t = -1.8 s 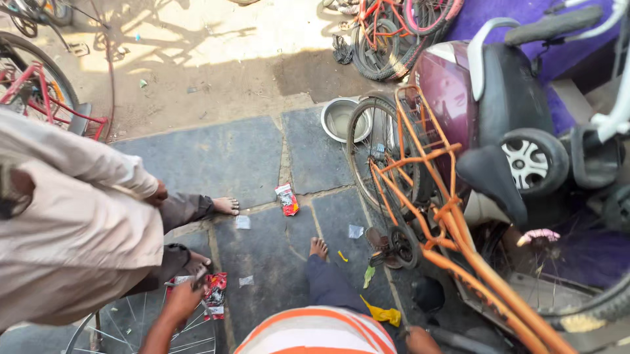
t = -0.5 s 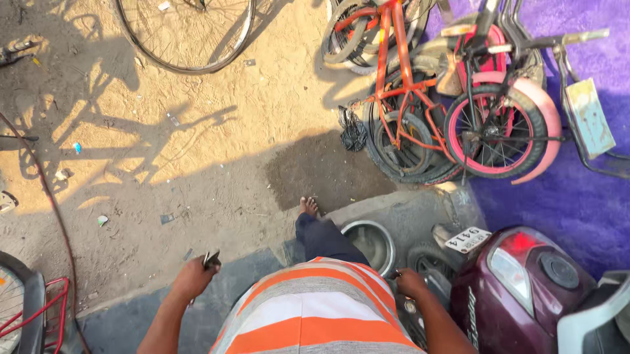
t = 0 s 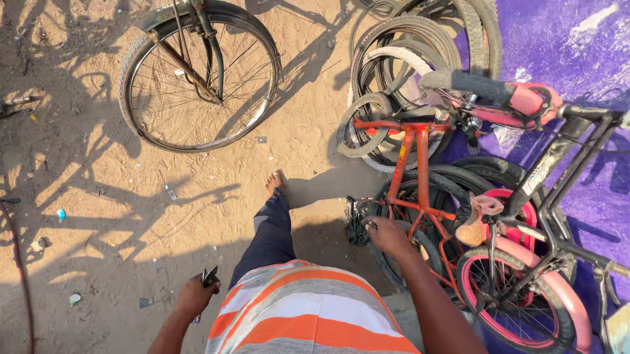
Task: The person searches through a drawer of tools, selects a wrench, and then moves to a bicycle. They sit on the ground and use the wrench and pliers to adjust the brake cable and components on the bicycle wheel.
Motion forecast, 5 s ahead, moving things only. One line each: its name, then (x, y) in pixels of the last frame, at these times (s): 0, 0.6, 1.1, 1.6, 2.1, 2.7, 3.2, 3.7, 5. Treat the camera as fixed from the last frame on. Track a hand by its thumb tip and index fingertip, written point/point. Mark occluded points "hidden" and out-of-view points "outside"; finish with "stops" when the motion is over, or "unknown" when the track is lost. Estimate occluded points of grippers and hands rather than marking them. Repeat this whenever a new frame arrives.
metal pliers: (210, 277) (256, 129) (302, 72) (294, 78) (294, 87) (285, 72) stops
small open-ended wrench: (370, 225) (340, 57) (315, 38) (298, 25) (278, 26) (264, 24) (271, 36) stops
purple-handled screwdriver: (201, 300) hidden hidden hidden hidden (286, 82) stops
thin metal rod with rusty clip: hidden hidden (253, 42) (253, 42) (253, 42) (253, 42) (253, 42) (236, 60) (234, 63)
left hand: (221, 281)/(216, 283) (266, 131)/(257, 136) (311, 79)/(309, 89) (297, 84)/(294, 84) (297, 92)/(295, 93) (302, 75)/(301, 78) (253, 44)/(252, 42) (255, 58)/(250, 62) (255, 57)/(247, 69)
right hand: (367, 225)/(367, 221) (339, 59)/(339, 61) (369, 3)/(367, 13) (299, 26)/(296, 28) (276, 26)/(272, 27) (267, 25)/(263, 27) (269, 36)/(266, 38) (268, 36)/(265, 38) (267, 36)/(270, 44)

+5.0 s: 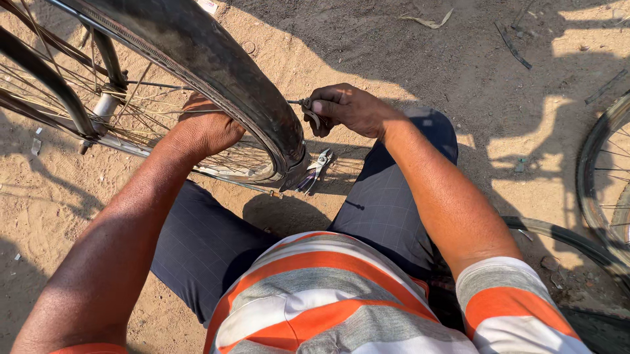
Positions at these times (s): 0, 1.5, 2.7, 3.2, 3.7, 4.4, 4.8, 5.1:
small open-ended wrench: (312, 114) (322, 100) hidden hidden (336, 139) (333, 145) (320, 162) (309, 176)
thin metal rod with threaded end: (216, 170) (216, 170) (216, 170) (216, 170) (216, 170) (192, 161) (180, 156) (179, 156)
thin metal rod with rusty clip: (192, 89) (286, 109) (162, 71) (184, 82) (178, 83) (183, 77) stops
left hand: (258, 113)/(244, 110) (249, 114)/(238, 113) (245, 117)/(237, 119) (257, 101)/(246, 108) (253, 112)/(239, 113) (245, 154)/(233, 128) (264, 183)/(287, 164) (277, 172)/(287, 156)
right hand: (312, 105)/(312, 119) (331, 104)/(321, 97) (320, 91)/(327, 80) (326, 117)/(333, 101) (338, 148)/(331, 156) (322, 157)/(320, 154) (323, 173)/(316, 168) (298, 174)/(302, 165)

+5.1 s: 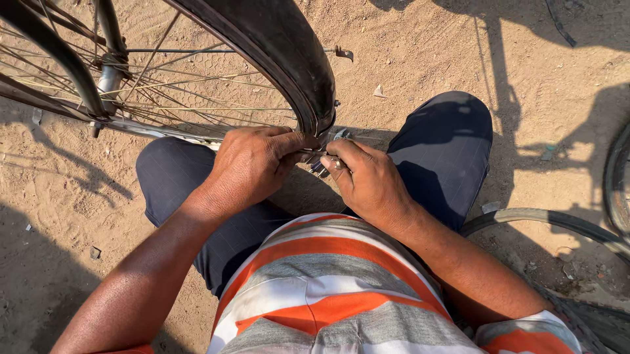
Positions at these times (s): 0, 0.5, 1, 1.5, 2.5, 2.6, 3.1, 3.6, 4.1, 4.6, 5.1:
small open-ended wrench: (336, 162) (353, 148) (386, 150) (393, 123) hidden hidden hidden (367, 167) (353, 161) (386, 162) (383, 160)
small silver metal clamp: hidden hidden hidden hidden hidden hidden (352, 144) (334, 177) (324, 173) (323, 167) (323, 166)
left hand: (302, 157)/(313, 140) (309, 164)/(311, 146) (307, 173)/(311, 162) (299, 185)/(305, 168) (298, 183)/(310, 165) (306, 179)/(311, 165) (303, 173)/(314, 155) (310, 182)/(315, 154) (309, 182)/(315, 150) (309, 177)/(317, 154) (309, 175)/(314, 156)
right hand: (323, 160)/(328, 150) (329, 145)/(331, 149) (350, 153)/(356, 144) (376, 136)/(377, 126) (324, 141)/(321, 137) (323, 141)/(320, 137) (360, 148)/(359, 145) (348, 179)/(345, 182) (336, 175)/(326, 173) (373, 158)/(362, 144) (350, 160)/(348, 154)

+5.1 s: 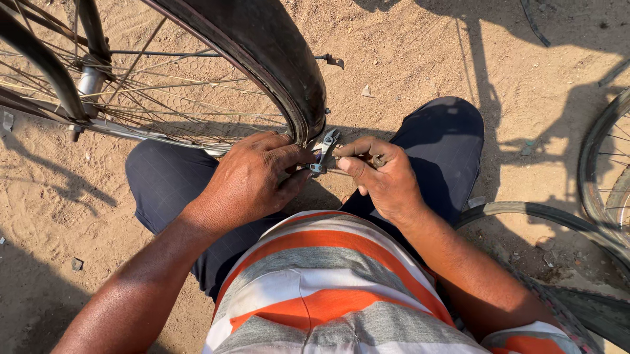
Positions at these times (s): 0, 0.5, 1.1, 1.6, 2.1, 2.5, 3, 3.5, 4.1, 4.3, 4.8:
small open-ended wrench: (375, 160) (352, 175) hidden hidden hidden (342, 183) (349, 178) hidden hidden hidden (331, 188)
small silver metal clamp: (317, 168) (304, 169) (303, 169) (306, 172) (302, 180) stops
thin metal rod with threaded end: (192, 145) (177, 148) (176, 145) (182, 150) (173, 159) (163, 160) (162, 160) (165, 158) stops
left hand: (304, 178)/(308, 159) (303, 179)/(307, 159) (303, 178)/(305, 160) (304, 178)/(304, 163) (299, 181)/(301, 164) (300, 179)/(302, 165) (302, 180)/(302, 166) (299, 181)/(300, 167) (297, 180)/(299, 161) (297, 182)/(297, 163) (300, 184)/(300, 170)
right hand: (343, 162)/(340, 156) (318, 173)/(325, 165) (319, 173)/(323, 161) (322, 175)/(323, 166) (320, 177)/(321, 164) (323, 175)/(324, 163) (325, 175)/(327, 161) (316, 178)/(318, 157) (317, 173)/(319, 157) (317, 168)/(318, 158) (317, 176)/(323, 162)

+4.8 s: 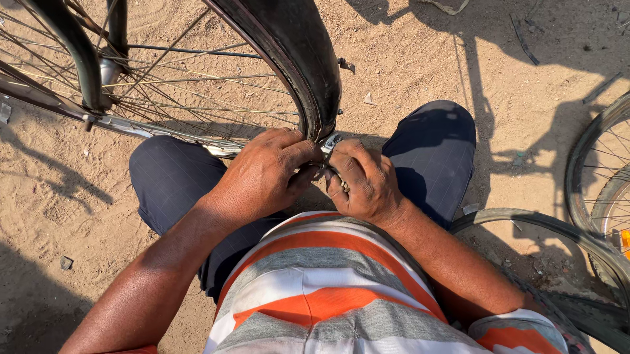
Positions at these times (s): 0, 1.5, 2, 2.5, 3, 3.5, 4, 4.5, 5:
metal pliers: (329, 148) (329, 148) (329, 148) (329, 148) (329, 148) (329, 148) (329, 148) (360, 135) (382, 84)
small open-ended wrench: (343, 184) hidden (362, 74) (354, 59) (350, 68) (347, 76) (354, 100) (361, 122) (367, 142)
small silver metal clamp: (323, 166) (345, 153) stops
thin metal rod with threaded end: (197, 139) (243, 137) stops
thin metal rod with rusty clip: (234, 54) (234, 54) (228, 51) (226, 49) (222, 46) (226, 65) (220, 50) stops
left hand: (314, 179)/(315, 165) (266, 132)/(260, 99) (288, 104)/(292, 69) (280, 88)/(273, 85) (276, 77)/(267, 76) (282, 80)/(278, 75) (277, 82)/(267, 82) (276, 85)/(266, 81) (278, 90)/(272, 85)
right hand: (329, 172)/(336, 159) (388, 123)/(405, 113) (365, 81)/(357, 67) (360, 45)/(364, 70) (343, 61)/(345, 49) (349, 75)/(350, 52) (338, 143)/(338, 141) (363, 138)/(363, 131) (359, 105)/(355, 102)

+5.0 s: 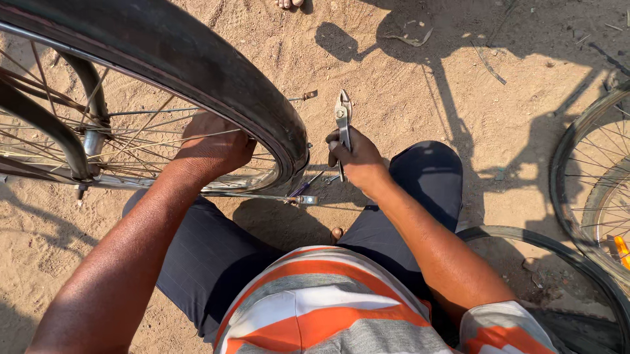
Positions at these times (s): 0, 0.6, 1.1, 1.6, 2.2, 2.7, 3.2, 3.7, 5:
metal pliers: (343, 128) (311, 113) (311, 115) (312, 101) (313, 102) (310, 104) (306, 95) (314, 98) (313, 99)
left hand: (250, 138)/(245, 134) (253, 134)/(250, 132) (255, 131)/(249, 126) (256, 127)/(247, 125) (256, 124)/(255, 126) (263, 124)/(261, 124) (261, 123)/(258, 123) (265, 121)/(265, 121) (265, 123)/(265, 117)
right hand: (329, 144)/(326, 141) (316, 138)/(326, 109) (304, 130)/(310, 130) (301, 102)/(311, 107) (306, 133)/(312, 132) (300, 116)/(305, 113) (293, 110)/(300, 92) (311, 127)/(311, 130) (310, 126)/(314, 132)

